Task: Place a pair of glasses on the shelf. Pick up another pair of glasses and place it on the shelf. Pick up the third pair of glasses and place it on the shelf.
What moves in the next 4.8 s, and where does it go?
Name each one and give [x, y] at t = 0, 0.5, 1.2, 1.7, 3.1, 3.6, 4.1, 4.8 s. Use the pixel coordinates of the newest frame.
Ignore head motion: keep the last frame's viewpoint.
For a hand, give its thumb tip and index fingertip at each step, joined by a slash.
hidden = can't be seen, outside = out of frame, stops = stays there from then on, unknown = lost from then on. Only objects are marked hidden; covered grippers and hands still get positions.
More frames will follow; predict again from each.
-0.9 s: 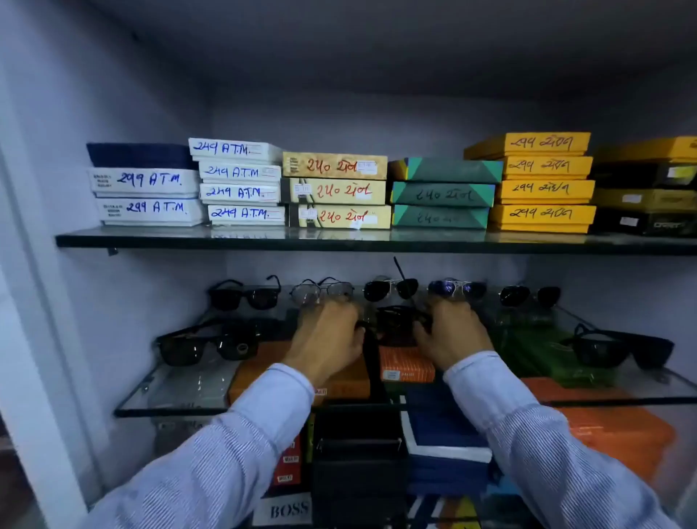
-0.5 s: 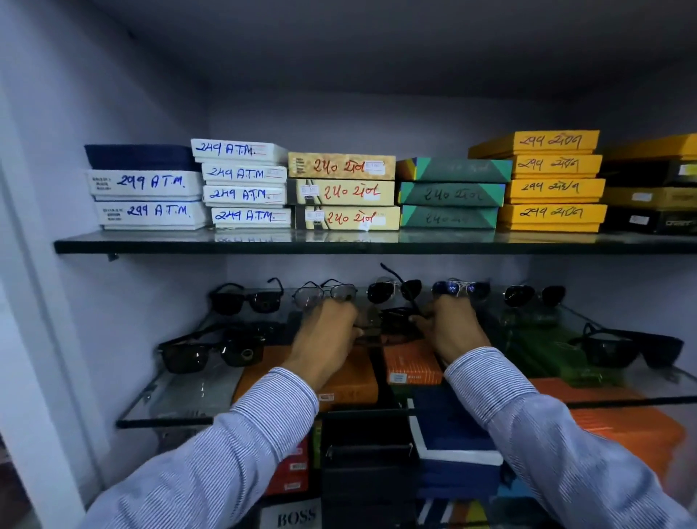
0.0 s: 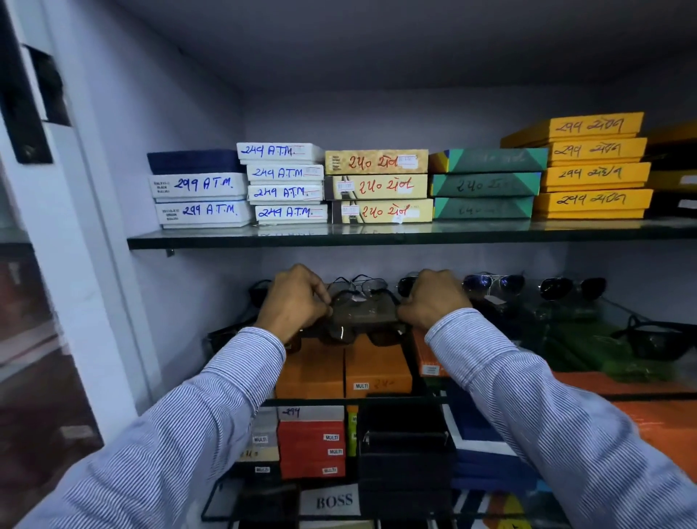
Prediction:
brown-tinted sunglasses: [362, 332] [357, 342] [402, 337] stops
dark-framed brown-lens sunglasses: hidden hidden [438, 315] [452, 313] [437, 337] [427, 340] stops
black sunglasses: hidden hidden hidden hidden [459, 313] [459, 313] [472, 319] [523, 303]
left hand: [329, 314]/[328, 305] [329, 317]/[322, 306] [408, 288]/[401, 291] [444, 293]/[436, 296] [422, 301]/[414, 296] [410, 312]/[404, 303] [411, 309]/[408, 304] [442, 294]/[436, 289]
right hand: [402, 308]/[417, 311] [388, 320]/[409, 313] [467, 315]/[473, 304] [477, 302]/[490, 309] [482, 316]/[487, 309] [475, 317]/[478, 313] [483, 297]/[493, 300] [537, 287]/[521, 282]

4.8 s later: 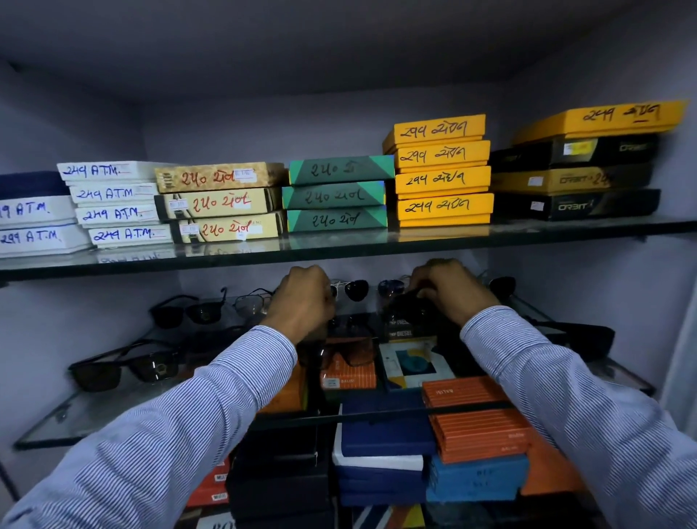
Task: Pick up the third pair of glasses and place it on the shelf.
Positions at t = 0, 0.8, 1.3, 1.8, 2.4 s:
black sunglasses: [412, 310] [445, 313] [431, 304] [435, 323] [442, 351]
left hand: [330, 305]/[326, 300] [413, 297]/[415, 294] [402, 287]/[401, 287] [400, 302]/[394, 299] [401, 330]/[398, 321]
right hand: [425, 292]/[412, 288] [453, 316]/[440, 292] [452, 291]/[452, 291] [474, 286]/[489, 289] [474, 326]/[486, 315]

